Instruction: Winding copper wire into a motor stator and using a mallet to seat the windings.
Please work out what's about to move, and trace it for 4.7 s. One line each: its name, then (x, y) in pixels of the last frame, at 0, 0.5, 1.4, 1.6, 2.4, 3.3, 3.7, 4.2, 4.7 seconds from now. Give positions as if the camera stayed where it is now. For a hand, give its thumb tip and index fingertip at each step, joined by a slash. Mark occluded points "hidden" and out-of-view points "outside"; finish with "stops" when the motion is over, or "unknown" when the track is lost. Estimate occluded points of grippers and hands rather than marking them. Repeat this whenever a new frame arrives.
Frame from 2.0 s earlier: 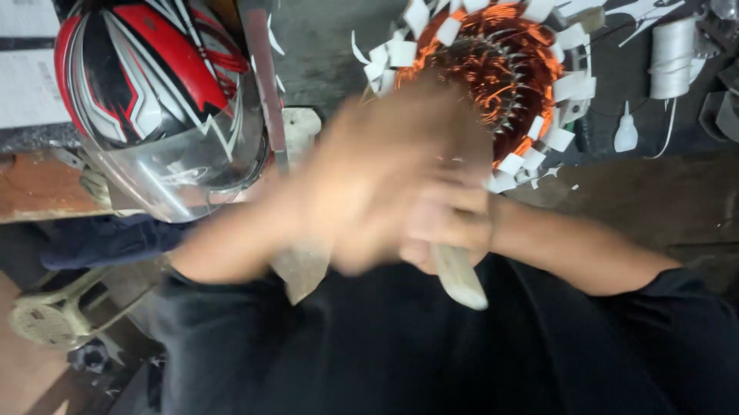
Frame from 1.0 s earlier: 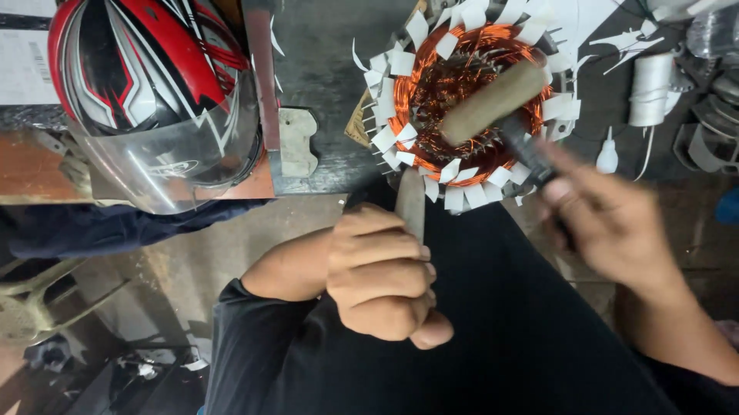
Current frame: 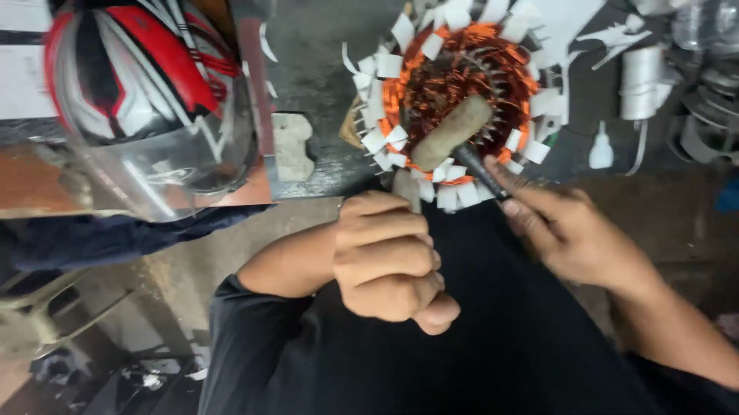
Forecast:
mallet with beige head and black handle: (470, 159) (481, 159) (559, 142) (561, 145) (561, 146) (563, 141) (503, 139) (522, 136) (452, 150)
flat off-white tapered stick: (404, 225) (406, 226) (394, 165) (415, 185) (398, 192) (350, 186) (376, 174) (346, 200) (337, 176)
left hand: (440, 309)/(418, 287) (450, 303)/(426, 274) (467, 161)/(392, 165) (499, 174)/(419, 184) (471, 176)/(406, 185) (404, 171)/(374, 176) (421, 179)/(393, 188) (373, 243)/(356, 219) (363, 217)/(353, 200)
right hand: (542, 220)/(518, 184) (529, 204)/(505, 160) (583, 195)/(585, 140) (582, 197)/(585, 144) (581, 198)/(584, 145) (584, 195)/(590, 144) (515, 194)/(523, 133) (491, 197)/(494, 171) (470, 207)/(483, 159)

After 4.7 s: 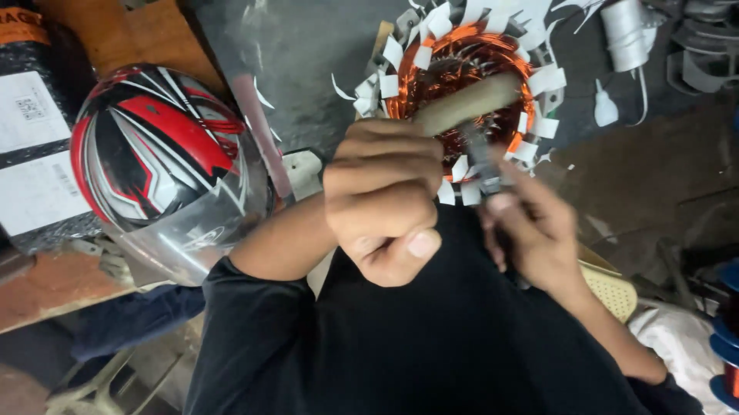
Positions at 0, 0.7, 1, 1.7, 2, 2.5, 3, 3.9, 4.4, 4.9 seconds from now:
mallet with beige head and black handle: (478, 148) (484, 142) (455, 149) (503, 144) (501, 142) (460, 147) (652, 88) (530, 103) (527, 114) (536, 109)
flat off-white tapered stick: (390, 202) (399, 161) (397, 140) (394, 153) (395, 146) (406, 144) (288, 179) (341, 115) stops
left hand: (432, 236)/(404, 218) (436, 177)/(407, 181) (434, 160)/(409, 166) (440, 165)/(400, 172) (447, 138)/(414, 167) (456, 142)/(419, 163) (305, 191)/(289, 191) (342, 102)/(323, 83) stops
right hand: (503, 195)/(504, 146) (482, 190)/(484, 160) (448, 199)/(465, 149) (482, 205)/(480, 176) (488, 211)/(501, 164) (479, 207)/(472, 155) (601, 166)/(637, 115) (639, 66)/(545, 93) (570, 4)/(529, 77) (587, 23)/(533, 72)

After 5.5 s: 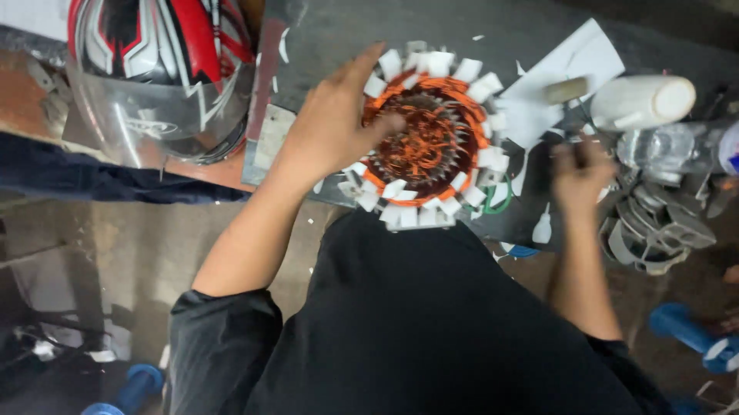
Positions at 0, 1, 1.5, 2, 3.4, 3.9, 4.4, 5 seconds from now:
mallet with beige head and black handle: (574, 120) (532, 154) (504, 178) stops
flat off-white tapered stick: hidden (327, 123) (327, 123) (327, 123) (553, 78) (539, 82) (506, 154) (513, 94)
left hand: (396, 117)/(380, 48) (409, 123)/(427, 105) (405, 117)/(409, 114) (296, 93)/(302, 87) (373, 112)/(390, 79) (376, 113)/(389, 80) (381, 113)/(388, 93) (379, 117)/(382, 89)
right hand: (562, 149)/(574, 129) (441, 87)/(428, 61) (420, 88)/(421, 84) (544, 74)/(545, 67) (429, 20)/(403, 16) (397, 36)/(412, 45) (395, 113)/(412, 125) (376, 50)/(404, 67)

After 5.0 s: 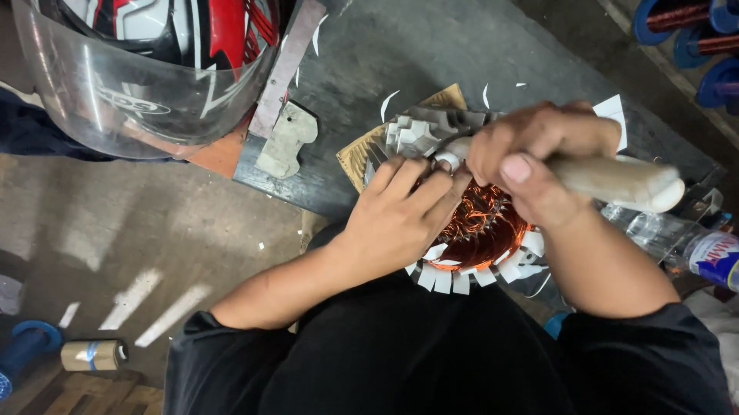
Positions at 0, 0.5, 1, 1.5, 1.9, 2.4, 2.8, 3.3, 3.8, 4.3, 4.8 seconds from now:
flat off-white tapered stick: (554, 171) (587, 178) (527, 219) (512, 190) (566, 187) (576, 190) (573, 192) (570, 166) (503, 166) (568, 186) (520, 270)
left hand: (454, 197)/(466, 169) (436, 214)/(444, 198) (401, 217)/(399, 194) (389, 241)/(384, 188) (404, 231)/(391, 208) (406, 182)/(397, 152) (384, 183)/(399, 182) (409, 200)/(411, 214) (417, 224)/(412, 234) (399, 229)/(415, 203) (425, 227)/(417, 220)
right hand: (510, 165)/(527, 184) (613, 190)/(612, 201) (481, 253)/(505, 248) (447, 245)/(471, 241) (620, 269)/(618, 282) (672, 302)/(657, 309) (686, 304)/(678, 313) (683, 292)/(641, 288) (435, 224)/(468, 225) (643, 309)/(626, 286) (560, 369)/(537, 348)

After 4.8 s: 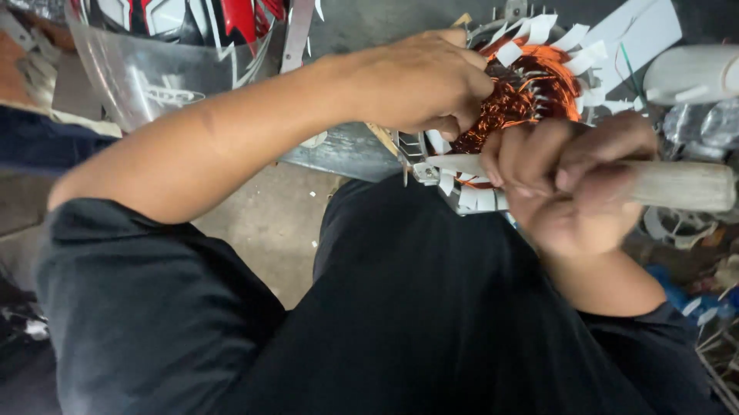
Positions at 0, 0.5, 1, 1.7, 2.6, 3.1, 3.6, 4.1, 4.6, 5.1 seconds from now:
flat off-white tapered stick: (572, 176) (483, 145) (488, 153) (519, 160) (535, 222) (631, 266) (645, 248) (611, 218) (640, 252) (689, 230)
left hand: (456, 141)/(446, 135) (449, 119)/(445, 119) (439, 87)/(457, 90) (421, 172)/(438, 150) (474, 168)/(455, 175) (475, 173)/(471, 186) (495, 209)/(507, 181) (494, 165)/(498, 166) (501, 167)/(493, 169) (499, 177)/(521, 179)
right hand: (608, 175)/(582, 176) (470, 136)/(471, 124) (468, 144)/(475, 133) (490, 152)/(493, 175) (517, 210)/(513, 214) (698, 338)/(661, 315) (704, 300)/(626, 279) (607, 238)/(573, 238) (626, 262)/(619, 267) outside/(695, 260)

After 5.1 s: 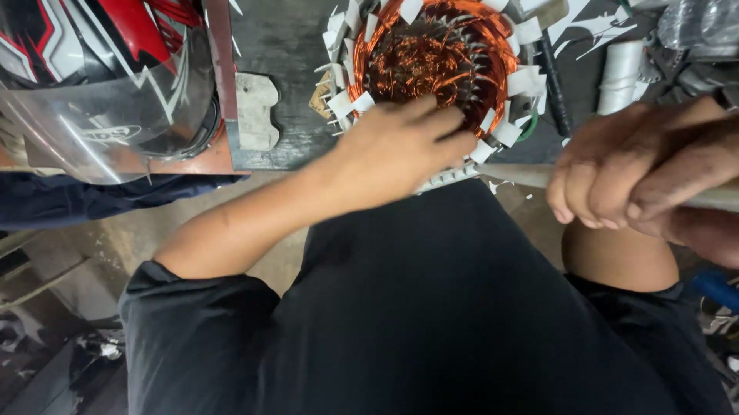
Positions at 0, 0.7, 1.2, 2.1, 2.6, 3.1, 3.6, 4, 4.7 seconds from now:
flat off-white tapered stick: (618, 188) (506, 193) (658, 231) (528, 157) (555, 176) (538, 115) (683, 170) (692, 116) (652, 60)
left hand: (443, 148)/(465, 146) (448, 144)/(455, 140) (468, 190)/(481, 148) (456, 135)/(480, 129) (462, 137)/(461, 144) (463, 139)/(471, 146) (487, 149)/(473, 128) (508, 126)/(500, 121) (500, 120)/(494, 104)
right hand: (730, 254)/(635, 222) (443, 173)/(473, 196) outside/(712, 272) (463, 154)/(491, 171) (508, 181)/(527, 194) (502, 112)/(557, 134) (725, 205)/(700, 213) (697, 145)/(691, 160) (575, 118)/(600, 122)

